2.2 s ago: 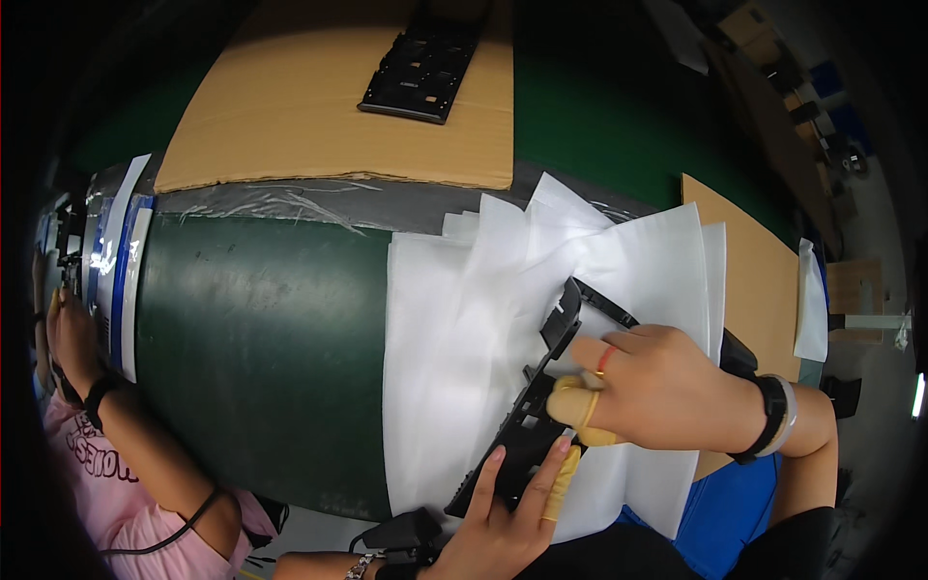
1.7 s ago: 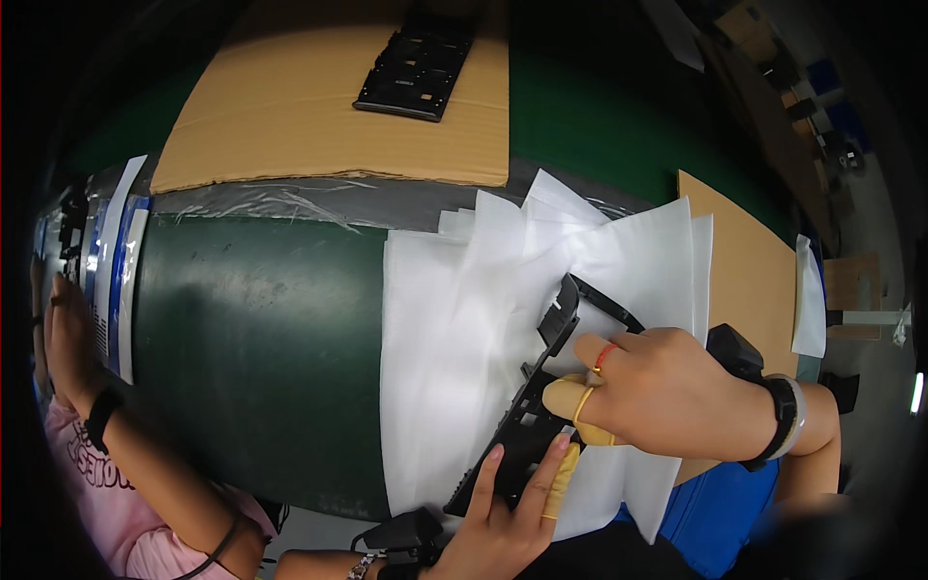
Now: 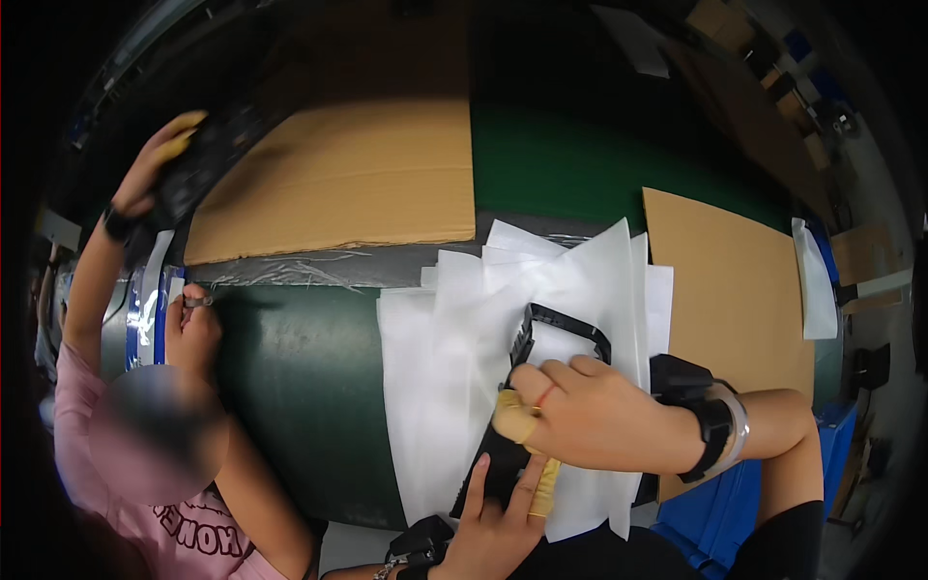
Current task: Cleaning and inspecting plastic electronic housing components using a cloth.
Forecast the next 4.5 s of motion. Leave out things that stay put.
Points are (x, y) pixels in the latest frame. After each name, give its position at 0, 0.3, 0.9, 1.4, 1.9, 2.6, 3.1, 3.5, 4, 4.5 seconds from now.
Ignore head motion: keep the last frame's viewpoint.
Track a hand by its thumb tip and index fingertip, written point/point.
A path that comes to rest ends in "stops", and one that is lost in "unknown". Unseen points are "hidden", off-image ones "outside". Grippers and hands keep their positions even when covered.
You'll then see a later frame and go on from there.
black plastic housing frame: (515, 432) (532, 407) (538, 413) (545, 307) (574, 312) (683, 319) (680, 329) (576, 227) (368, 150) (258, 133)
left hand: (520, 507)/(543, 473) (540, 489)/(542, 456) (523, 486)/(480, 447) (528, 470)/(461, 392) (564, 476)/(507, 403) (655, 350)/(621, 266) (676, 388)/(587, 260) (547, 386)/(572, 295) (298, 211)/(322, 215) (398, 211)/(359, 183)
right hand: (540, 423)/(531, 412) (614, 430)/(604, 420) (609, 468)/(586, 448) (602, 466)/(581, 445) (599, 463)/(587, 449) (595, 459)/(602, 444) (596, 457)/(605, 446) (593, 456)/(601, 442) (602, 458)/(585, 447) (573, 454)/(566, 438)

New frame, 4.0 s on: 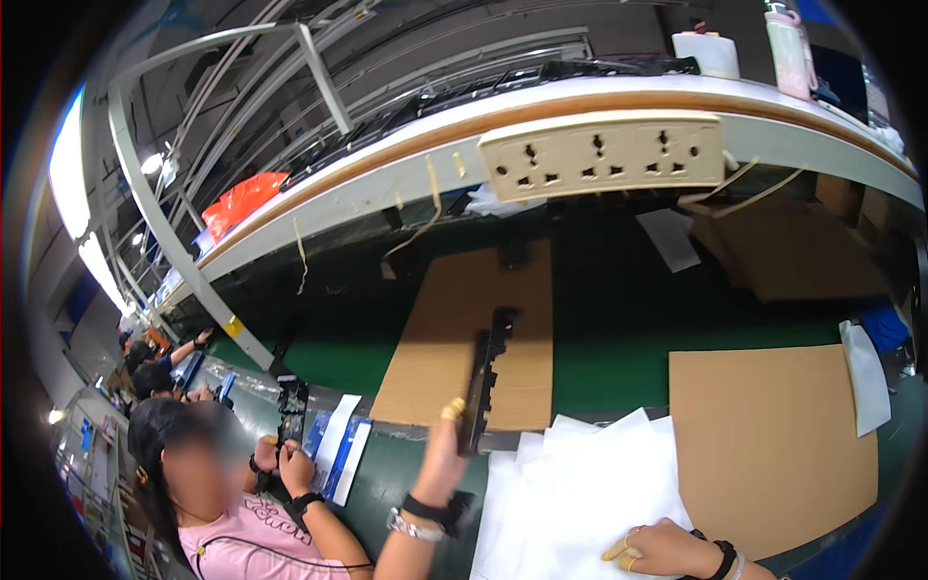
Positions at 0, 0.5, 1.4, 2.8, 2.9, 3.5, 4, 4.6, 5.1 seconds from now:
black plastic housing frame: (484, 380) (419, 358) stops
black plastic housing frame: hidden hidden hidden hidden hidden hidden (651, 390) (632, 470) (585, 511)
white foam sleeve: (866, 378) (866, 378) (866, 378) (847, 369) (844, 362) (776, 408) (650, 453) (626, 482) (574, 500)
left hand: (448, 407)/(460, 411) (503, 413)/(483, 395) (603, 532)/(612, 495) unknown
right hand: (623, 563)/(614, 558) (609, 567)/(609, 558) (665, 564)/(646, 544) (835, 414)/(855, 404) (836, 408)/(854, 400) (793, 391)/(790, 380) (707, 482)/(715, 436) (655, 555)/(654, 508) outside/(603, 542)

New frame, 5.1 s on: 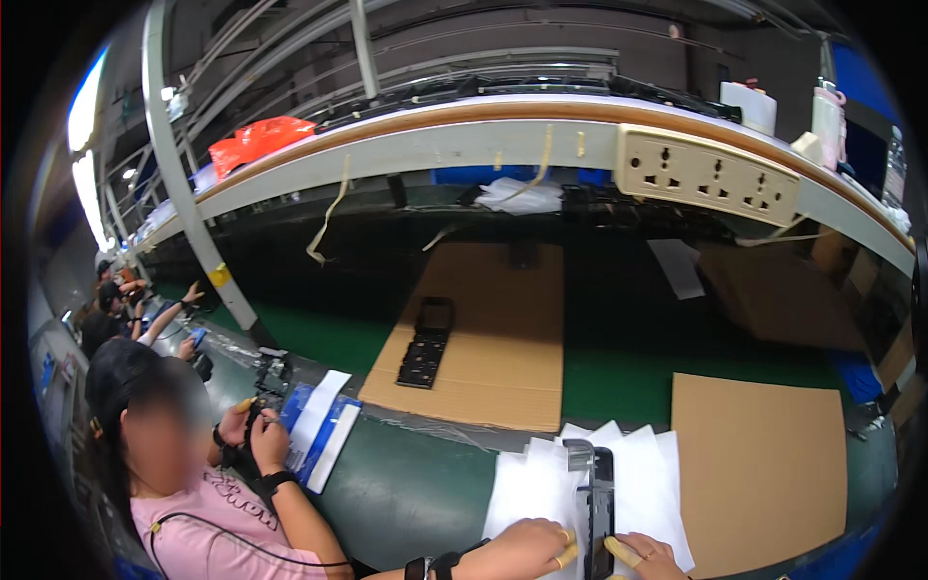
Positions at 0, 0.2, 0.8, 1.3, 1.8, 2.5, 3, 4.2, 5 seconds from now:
black plastic housing frame: (597, 510) (577, 513) (559, 479) (577, 456) (583, 494) (591, 480) (596, 502) (592, 521) (593, 523)
small beige cleaning wad: (806, 146) (806, 146) (806, 146) (806, 146) (806, 146) (806, 146) (796, 146) (614, 507) (607, 512)
left hand: (575, 556)/(565, 543) (571, 538)/(545, 511) (539, 517)/(523, 482) (543, 518)/(520, 472) (562, 503)/(563, 479) (413, 357)/(409, 352) (559, 493)/(558, 484) (588, 538)/(575, 516) (585, 541)/(569, 523)
right hand: outside/(613, 541) outside/(606, 537) (612, 559)/(615, 510) (616, 558)/(620, 542) (612, 552)/(613, 518) (691, 540)/(671, 521) (796, 155)/(789, 133) (623, 525)/(618, 502) (619, 521)/(600, 506)

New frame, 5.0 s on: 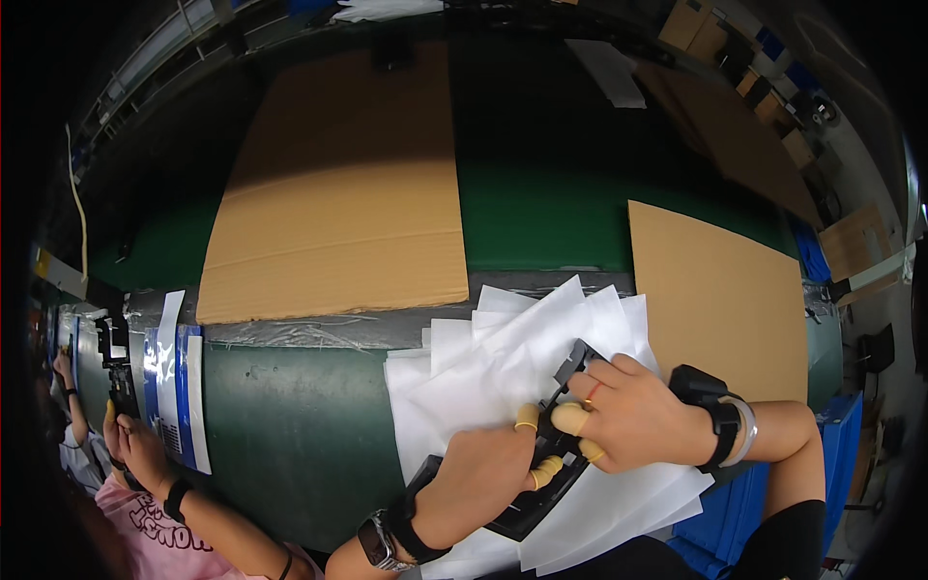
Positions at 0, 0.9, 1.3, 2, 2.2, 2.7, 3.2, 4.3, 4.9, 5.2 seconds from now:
black plastic housing frame: (552, 439) (567, 438) (559, 439) (566, 437) (562, 438) (563, 440) (558, 445) (569, 437) stops
small beige cleaning wad: (570, 422) (606, 427) (578, 417) (594, 425) (597, 434) (594, 428) (563, 417) (609, 417) (611, 410) (596, 402)
right hand: (591, 439)/(563, 423) (612, 451)/(603, 423) (589, 443)/(580, 417) (602, 451)/(586, 423) (602, 457)/(591, 438) (606, 452)/(586, 431) (589, 440)/(564, 417) (587, 444)/(594, 400) (588, 433)/(603, 395) (578, 423)/(589, 393)

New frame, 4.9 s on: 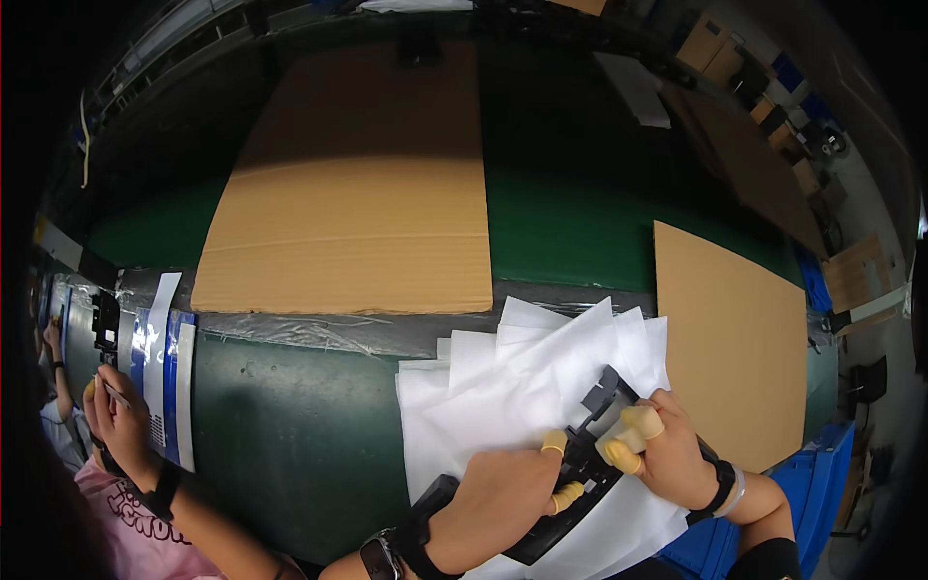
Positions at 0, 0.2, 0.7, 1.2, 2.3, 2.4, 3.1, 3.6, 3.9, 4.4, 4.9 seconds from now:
black plastic housing frame: (583, 457) (580, 462) (572, 461) (572, 458) (565, 458) (566, 457) (563, 459) (556, 451) (556, 455) (630, 481) (664, 504)
small beige cleaning wad: (625, 432) (610, 423) (602, 431) (611, 441) (597, 429) (604, 434) (596, 435) (589, 464) hidden hidden hidden
left hand: (575, 491)/(543, 464) (573, 493)/(539, 462) (568, 491)/(533, 462) (572, 491)/(534, 463) (560, 493)/(526, 462) (561, 492)/(527, 462) (564, 493)/(530, 461) (555, 489)/(512, 463) (554, 481)/(523, 450) (621, 548)/(602, 506) (663, 566)/(635, 549)
right hand: (600, 454)/(618, 416) (591, 444)/(605, 414) (594, 447)/(596, 432) (587, 459)/(607, 441) (591, 449)/(591, 433) (595, 451)/(594, 435) (585, 452)/(595, 438) (598, 475)/(587, 460) (584, 558)/(572, 533) (572, 548)/(568, 523) (571, 538)/(572, 517)

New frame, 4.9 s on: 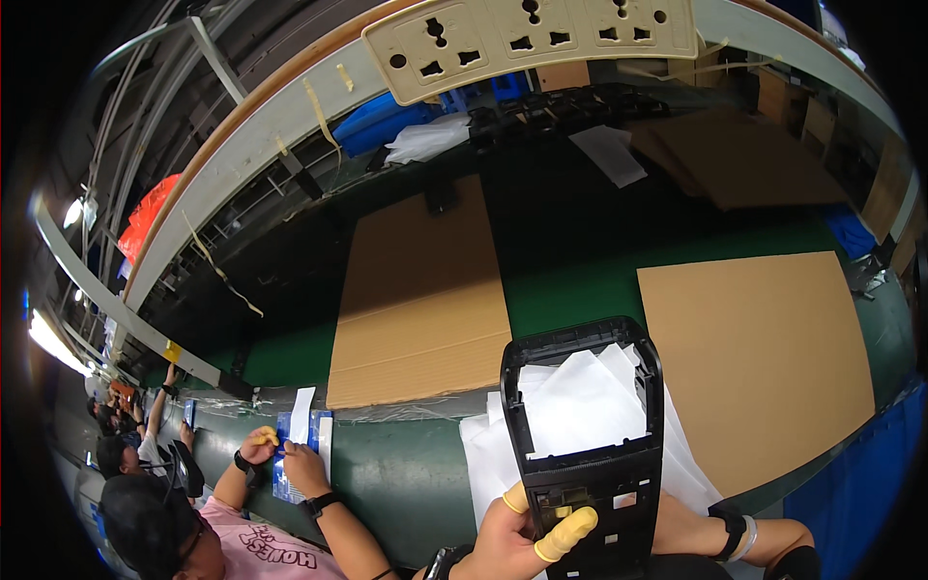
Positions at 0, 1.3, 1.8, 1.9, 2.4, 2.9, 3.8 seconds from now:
black plastic housing frame: (589, 465) (584, 455) (585, 460) (581, 460) (555, 410) (563, 425) (578, 454)
left hand: (581, 505)/(572, 498) (564, 508)/(553, 479) (566, 512)/(555, 482) (564, 510)/(554, 480) (558, 467)/(554, 455) (532, 446)/(525, 420) (568, 458)/(554, 431)
right hand: (618, 544)/(619, 526) (616, 540)/(617, 522) (622, 537)/(615, 515) (620, 535)/(613, 513) (606, 533)/(606, 518) (646, 480)/(637, 464) (652, 435)/(631, 435)

